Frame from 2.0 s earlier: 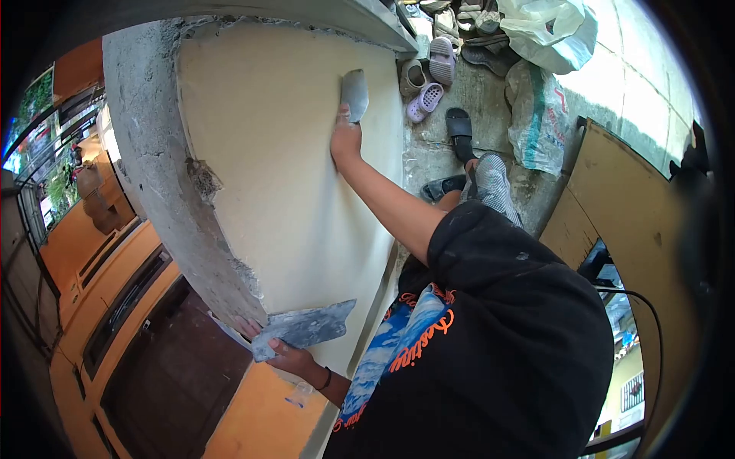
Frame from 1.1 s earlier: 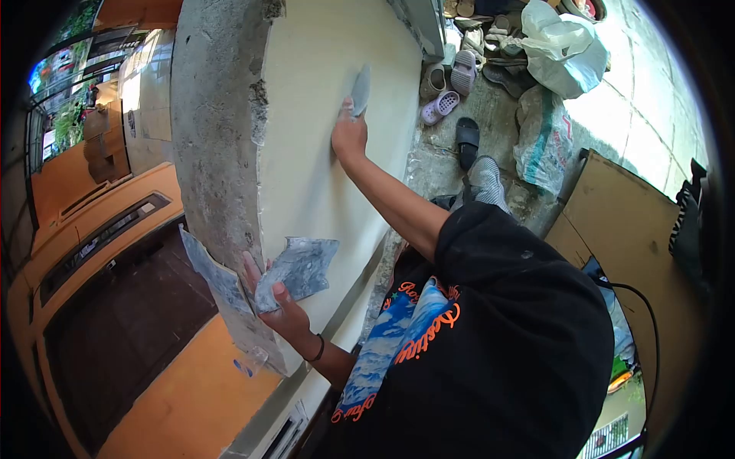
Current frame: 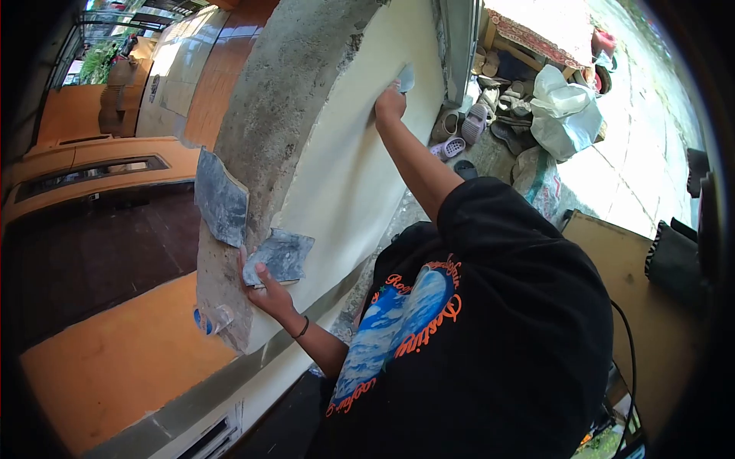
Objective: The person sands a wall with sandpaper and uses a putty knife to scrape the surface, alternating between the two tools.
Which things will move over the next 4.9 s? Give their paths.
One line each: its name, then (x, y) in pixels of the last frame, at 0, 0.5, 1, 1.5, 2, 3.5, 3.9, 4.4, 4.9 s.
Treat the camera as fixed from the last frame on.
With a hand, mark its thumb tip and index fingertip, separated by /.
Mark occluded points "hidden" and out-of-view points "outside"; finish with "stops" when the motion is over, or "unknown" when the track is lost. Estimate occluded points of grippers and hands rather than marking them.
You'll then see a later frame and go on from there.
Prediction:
folded gray sandpaper sheet: (404, 80) (400, 78) (395, 69) (404, 65) (395, 54) (412, 23) (423, 20) (422, 28) (426, 39)
wide putty knife with wooden grip: (280, 256) (306, 174) (307, 175) (305, 175) (306, 178) (307, 181) (305, 189) stops
left hand: (260, 262)/(245, 250) (269, 173)/(249, 168) (265, 173)/(252, 175) (264, 171)/(251, 176) (266, 172)/(253, 176) (263, 173)/(251, 176) (261, 185)/(252, 188) (261, 182)/(253, 195) (259, 190)/(250, 194)
right hand: (396, 79)/(398, 85) (390, 80)/(379, 94) (396, 54)/(384, 69) (411, 49)/(400, 62) (397, 39)/(392, 47) (404, 19)/(408, 12) (417, 14)/(411, 21) (420, 26)/(415, 33) (423, 29)/(421, 38)

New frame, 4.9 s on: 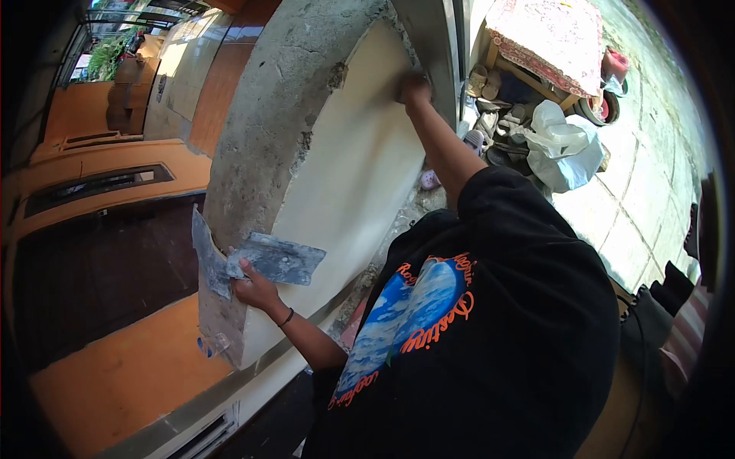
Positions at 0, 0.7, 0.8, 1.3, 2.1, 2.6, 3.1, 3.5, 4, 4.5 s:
folded gray sandpaper sheet: (407, 86) (404, 86) (404, 85) (400, 88) (402, 87) (406, 90) (405, 90) (394, 68) (402, 68) (375, 65)
right hand: (403, 75)/(402, 83) (404, 75)/(402, 79) (407, 73)/(407, 75) (405, 74)/(404, 80) (402, 76)/(405, 82) (405, 80)/(407, 85) (404, 74)/(407, 83) (385, 70)/(387, 76) (392, 73)/(398, 66) (367, 75)/(379, 54)

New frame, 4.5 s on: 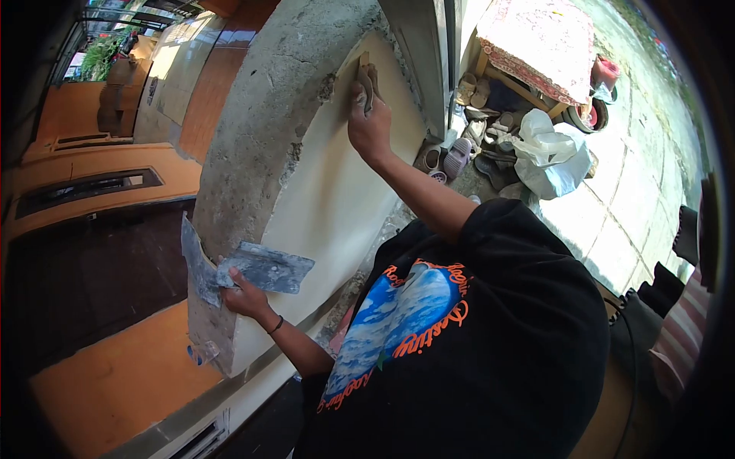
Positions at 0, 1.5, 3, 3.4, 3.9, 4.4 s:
folded gray sandpaper sheet: (366, 77) (379, 68) (287, 263) (230, 257) (238, 236) (235, 245)
wide putty knife with wooden grip: (268, 267) (268, 266) (318, 315) (298, 316) (292, 326) (278, 336)
left hand: (229, 270)/(224, 265) (231, 268)/(224, 267) (313, 329)/(319, 317) (294, 324)/(293, 319) (291, 329)/(285, 327) (274, 340)/(268, 336)
right hand: (358, 87)/(370, 65) (367, 75)/(367, 71) (290, 270)/(295, 257) (228, 269)/(234, 245) (233, 255)/(251, 219) (226, 264)/(244, 226)

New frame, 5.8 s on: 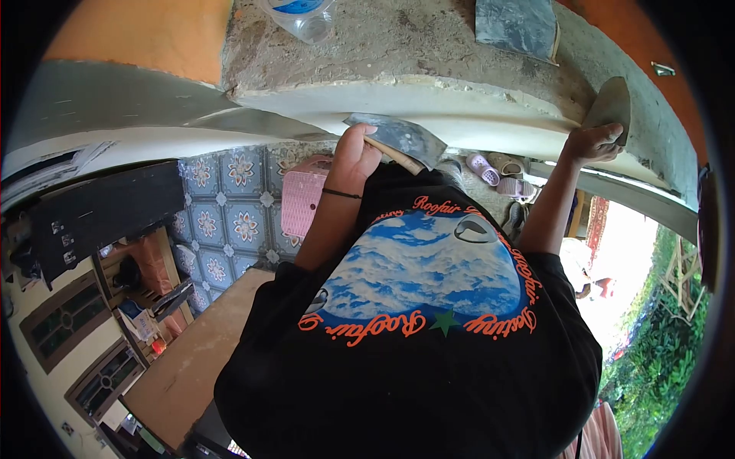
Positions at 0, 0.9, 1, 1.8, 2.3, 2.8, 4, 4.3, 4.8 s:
folded gray sandpaper sheet: (609, 111) (610, 111) (610, 110) (610, 111) (609, 111) (609, 112) (610, 105) (609, 102) (584, 99)
wide putty knife with wooden grip: (397, 140) (398, 134) (388, 133) (332, 128) (333, 131) (308, 126) (325, 132) (312, 130) (321, 123)
left hand: (373, 126)/(376, 116) (367, 117)/(372, 105) (364, 115)/(367, 105) (314, 121)/(305, 106) (318, 122)/(308, 108) (296, 119)/(279, 105) (297, 117)/(298, 115) (274, 127)/(287, 123) (297, 117)/(296, 107)
right hand: (615, 125)/(607, 114) (612, 126)/(605, 117) (611, 126)/(606, 115) (614, 129)/(604, 117) (613, 127)/(604, 120) (606, 119)/(599, 122) (613, 108)/(604, 118) (615, 112)/(607, 112) (575, 112)/(580, 101)

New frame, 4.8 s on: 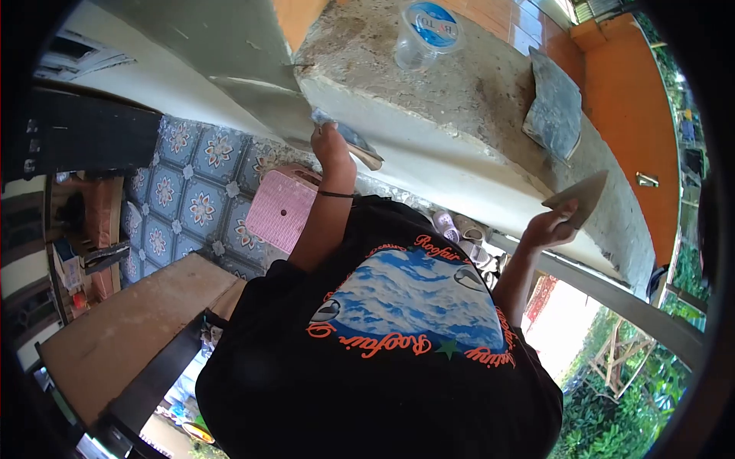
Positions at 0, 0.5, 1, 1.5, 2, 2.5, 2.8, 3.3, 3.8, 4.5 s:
folded gray sandpaper sheet: (580, 197) (477, 125) (479, 123) (479, 121) (479, 122) (481, 121) (480, 121) (479, 121) (484, 126) (508, 172)
wide putty knife with wooden grip: (350, 138) (360, 140) (354, 141) (347, 141) (344, 132) (334, 113) (328, 110) (339, 117) (312, 115) (327, 108)
left hand: (332, 122)/(333, 113) (343, 120)/(331, 107) (348, 123)/(341, 112) (339, 122)/(326, 107) (348, 122)/(316, 103) (359, 119)/(321, 94) (355, 120)/(321, 90) (364, 126)/(332, 93) (354, 126)/(314, 85) (372, 121)/(341, 82)
right hand: (572, 205)/(575, 197) (474, 143)/(478, 114) (476, 132)/(483, 110) (475, 130)/(480, 112) (476, 129)/(481, 111) (478, 129)/(482, 110) (479, 130)/(482, 111) (479, 132)/(483, 114) (481, 132)/(488, 113) (489, 187)/(505, 164)

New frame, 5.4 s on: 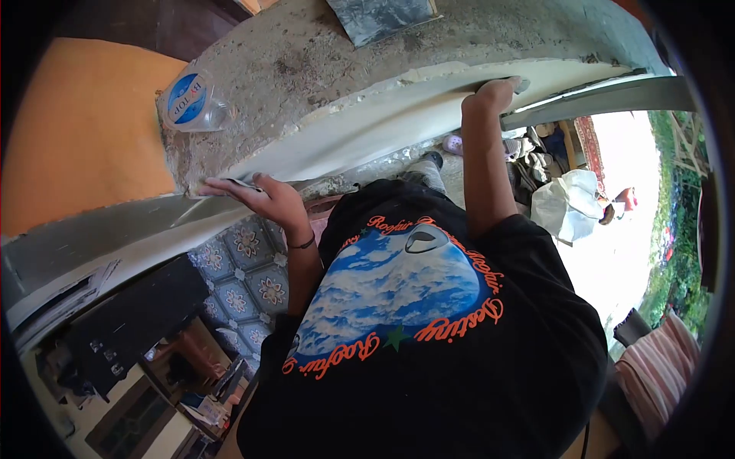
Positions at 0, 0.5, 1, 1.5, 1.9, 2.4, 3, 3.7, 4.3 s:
folded gray sandpaper sheet: (509, 86) (537, 84) (571, 80) (590, 84) (571, 92) (538, 101) (514, 101) (489, 111) (505, 106)
wide putty knife with wooden grip: (235, 186) (257, 173) (327, 143) hidden hidden hidden hidden hidden hidden
left hand: (259, 178)/(206, 180) (279, 172)/(227, 162) (338, 147)/(305, 116) (333, 132)/(296, 102) (257, 120)/(227, 105) (253, 101)/(222, 80) (255, 97)/(222, 71) (297, 63)/(270, 31) (342, 57)/(316, 23)
right hand: (519, 77)/(503, 67) (548, 80)/(531, 69) (575, 73)/(570, 72) (595, 81)/(593, 81) (576, 88)/(573, 90) (542, 95)/(528, 86) (519, 98)/(504, 96) (492, 106)/(476, 107) (508, 105)/(492, 101)

